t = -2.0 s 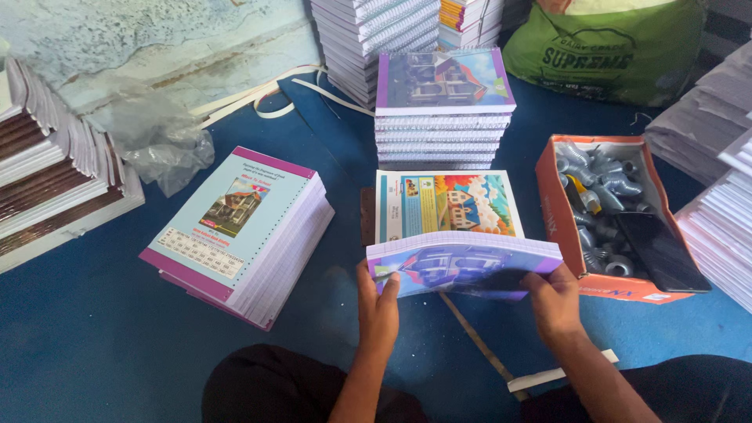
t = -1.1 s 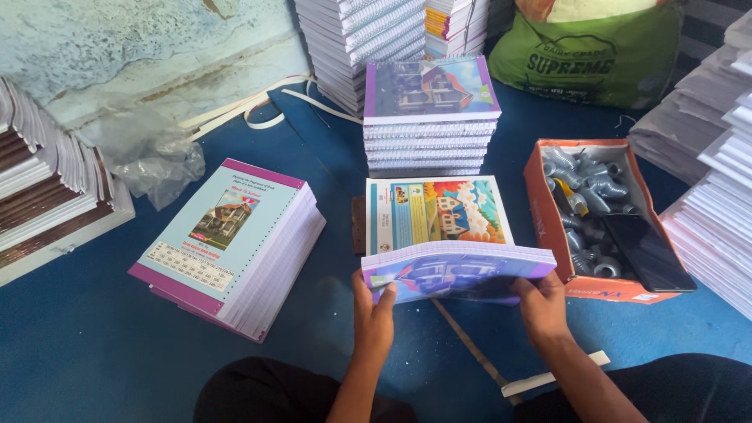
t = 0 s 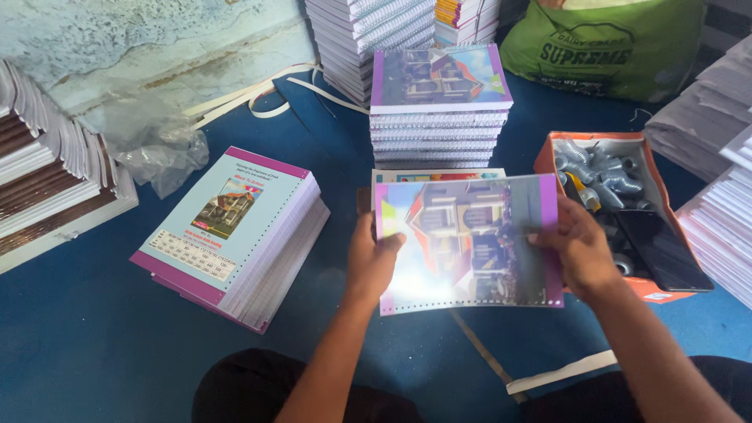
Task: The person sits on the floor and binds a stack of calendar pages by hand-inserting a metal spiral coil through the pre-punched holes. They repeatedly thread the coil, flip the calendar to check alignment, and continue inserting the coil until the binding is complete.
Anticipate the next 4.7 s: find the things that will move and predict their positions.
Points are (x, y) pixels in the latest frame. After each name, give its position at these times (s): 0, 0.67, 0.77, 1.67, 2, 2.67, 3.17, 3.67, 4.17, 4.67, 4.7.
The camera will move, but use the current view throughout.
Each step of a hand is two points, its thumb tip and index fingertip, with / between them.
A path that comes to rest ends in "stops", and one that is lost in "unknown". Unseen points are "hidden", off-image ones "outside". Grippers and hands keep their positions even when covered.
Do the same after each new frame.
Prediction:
purple punched notebook with house cover: (468, 243) (453, 207) (452, 207) (449, 210) (456, 210) (449, 214) stops
silvery spiral binding coil: hidden hidden hidden hidden hidden hidden (591, 213) (501, 267) (448, 289) (443, 293) (443, 293)
left hand: (400, 237)/(388, 215) (393, 196)/(382, 186) (392, 198)/(382, 188) (397, 201)/(373, 174) (401, 171)/(393, 152) (458, 194)/(452, 194) (470, 227)/(452, 226) (445, 271)/(447, 257) (461, 298)/(450, 278) (445, 305)/(438, 290) (444, 306)/(439, 291)
right hand: (535, 240)/(540, 201) (509, 194)/(520, 168) (507, 197)/(517, 174) (496, 204)/(508, 188) (509, 193)/(518, 185) (580, 228)/(573, 222) (608, 211)/(613, 204) (527, 262)/(517, 252) (472, 290)/(459, 290) (486, 284)/(473, 286) (486, 284)/(474, 286)

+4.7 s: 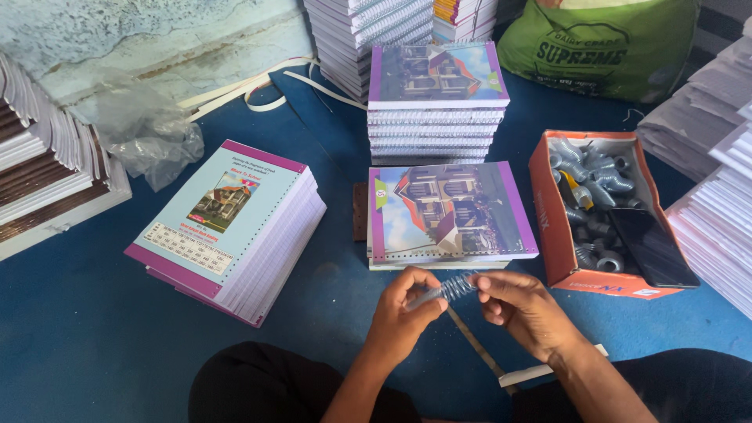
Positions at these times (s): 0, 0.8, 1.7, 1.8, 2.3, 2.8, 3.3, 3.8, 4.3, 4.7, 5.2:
silvery spiral binding coil: (442, 291) (447, 290) (446, 287) (444, 287) (423, 260) (448, 254) (446, 276) (448, 281) (455, 288) (461, 289) (466, 286)
left hand: (444, 304)/(438, 289) (434, 297)/(441, 294) (445, 295)/(442, 293) (443, 294)/(437, 293) (367, 266)/(370, 266) (337, 266)/(340, 270) (422, 280)/(426, 280) (449, 297)/(443, 284) (453, 306)/(452, 288) (460, 305)/(447, 288) (445, 300)/(450, 299)
right hand: (485, 283)/(472, 284) (473, 290)/(464, 296) (486, 284)/(480, 284) (489, 283)/(486, 285) (540, 251)/(543, 259) (602, 249)/(599, 253) (528, 258)/(527, 264) (479, 295)/(490, 274) (456, 310)/(462, 294) (502, 272)/(504, 274) (526, 261)/(524, 267)

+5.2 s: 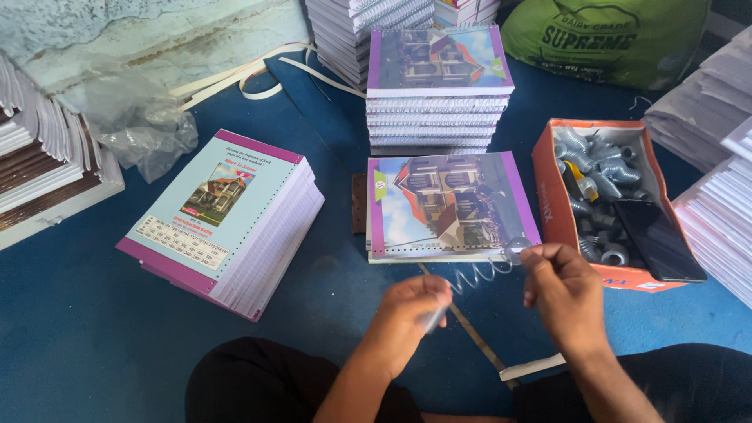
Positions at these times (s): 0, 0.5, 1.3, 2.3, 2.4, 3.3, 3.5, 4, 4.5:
silvery spiral binding coil: (466, 280) (460, 248) (471, 275) (475, 276) (480, 274) (474, 266) (476, 252) (477, 238) (484, 243)
left hand: (445, 294)/(450, 292) (366, 257)/(371, 268) (443, 280)/(447, 289) (479, 311)/(471, 284) (483, 314)/(472, 282) (411, 272)/(420, 281) (383, 257)/(390, 268) (334, 245)/(341, 254) (363, 251)/(363, 255)
right hand: (527, 253)/(525, 259) (584, 234)/(587, 248) (532, 260)/(533, 261) (482, 295)/(482, 284) (489, 288)/(492, 279) (552, 244)/(542, 251) (574, 236)/(570, 246) (617, 230)/(619, 240) (610, 232)/(606, 237)

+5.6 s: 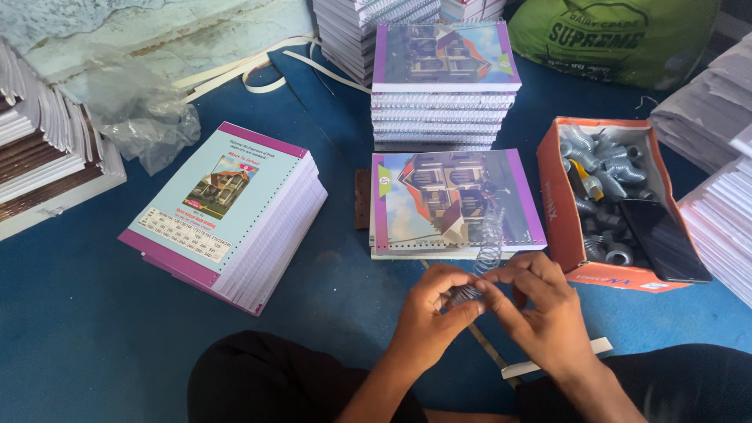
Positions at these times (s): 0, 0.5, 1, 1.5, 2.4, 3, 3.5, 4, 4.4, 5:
silvery spiral binding coil: (486, 261) (500, 269) (516, 262) (517, 254) (508, 256) (495, 253) (494, 256) (495, 251) (501, 257) (506, 249)
left hand: (483, 307)/(475, 281) (465, 291)/(455, 276) (445, 297)/(451, 289) (417, 273)/(410, 278) (439, 280)/(448, 278) (474, 305)/(472, 280) (477, 307)/(459, 273) (474, 299)/(472, 293) (435, 272)/(447, 280) (383, 245)/(400, 252)
right hand: (482, 294)/(488, 277) (514, 268)/(522, 268) (545, 252)/(555, 252) (566, 242)/(571, 248) (529, 255)/(536, 255) (478, 298)/(484, 272) (483, 304)/(490, 288) (486, 295)/(494, 284) (517, 272)/(519, 273) (553, 253)/(548, 255)

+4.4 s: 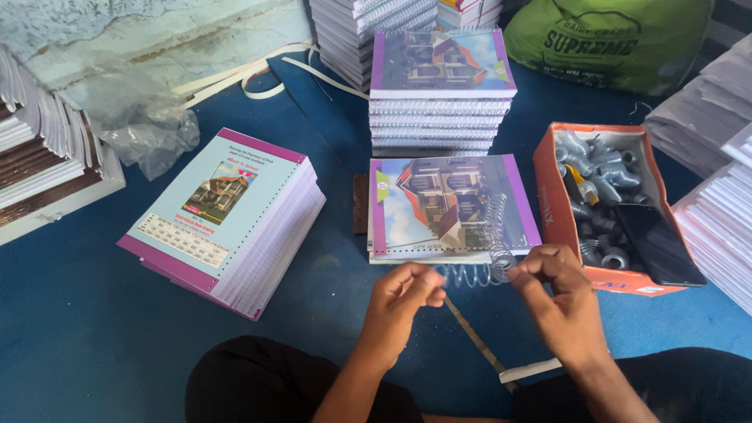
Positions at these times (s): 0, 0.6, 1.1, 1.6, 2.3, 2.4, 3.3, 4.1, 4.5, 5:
silvery spiral binding coil: (498, 258) (504, 251) (499, 242) (499, 239) (462, 257) (450, 277) (415, 305) (362, 263) (351, 259) (352, 260)
left hand: (433, 274)/(445, 282) (381, 247)/(398, 254) (310, 237)/(326, 247) (292, 237)/(301, 244) (400, 258)/(414, 256) (386, 254)/(403, 257) (382, 254)/(387, 247) (350, 263)/(356, 266) (337, 260)/(350, 260) (338, 261)/(350, 258)
right hand: (515, 274)/(517, 274) (550, 255)/(545, 257) (578, 240)/(571, 243) (586, 239)/(580, 243) (508, 246)/(505, 251) (517, 245)/(512, 252) (459, 276)/(455, 268) (388, 264)/(378, 266) (369, 256)/(364, 263) (369, 255)/(365, 264)

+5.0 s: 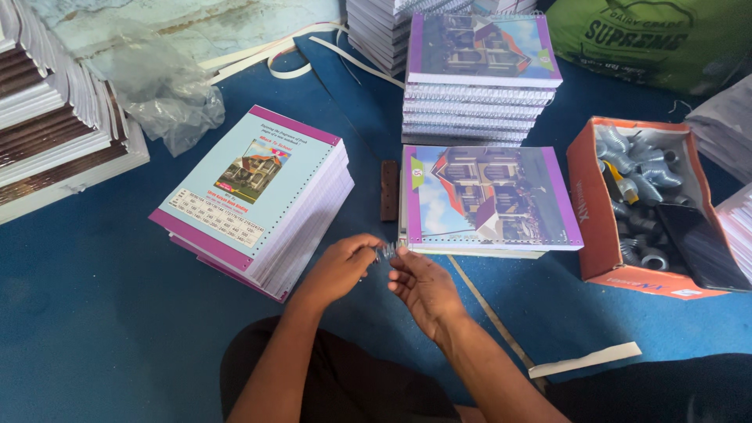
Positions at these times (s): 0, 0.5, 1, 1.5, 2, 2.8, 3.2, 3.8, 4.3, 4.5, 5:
silvery spiral binding coil: (385, 251) (389, 252) (390, 249) (393, 250) (391, 250) (373, 274) (372, 277) (373, 274) (374, 280) stops
left hand: (372, 252)/(383, 250) (373, 249)/(382, 249) (402, 259)/(397, 243) (404, 259)/(398, 245) (402, 245)/(402, 244) (406, 229)/(407, 243) stops
right hand: (404, 248)/(397, 256) (414, 244)/(403, 256) (415, 242)/(402, 263) (417, 239)/(402, 258) (417, 236)/(400, 255) (412, 240)/(397, 253) (414, 239)/(396, 253) stops

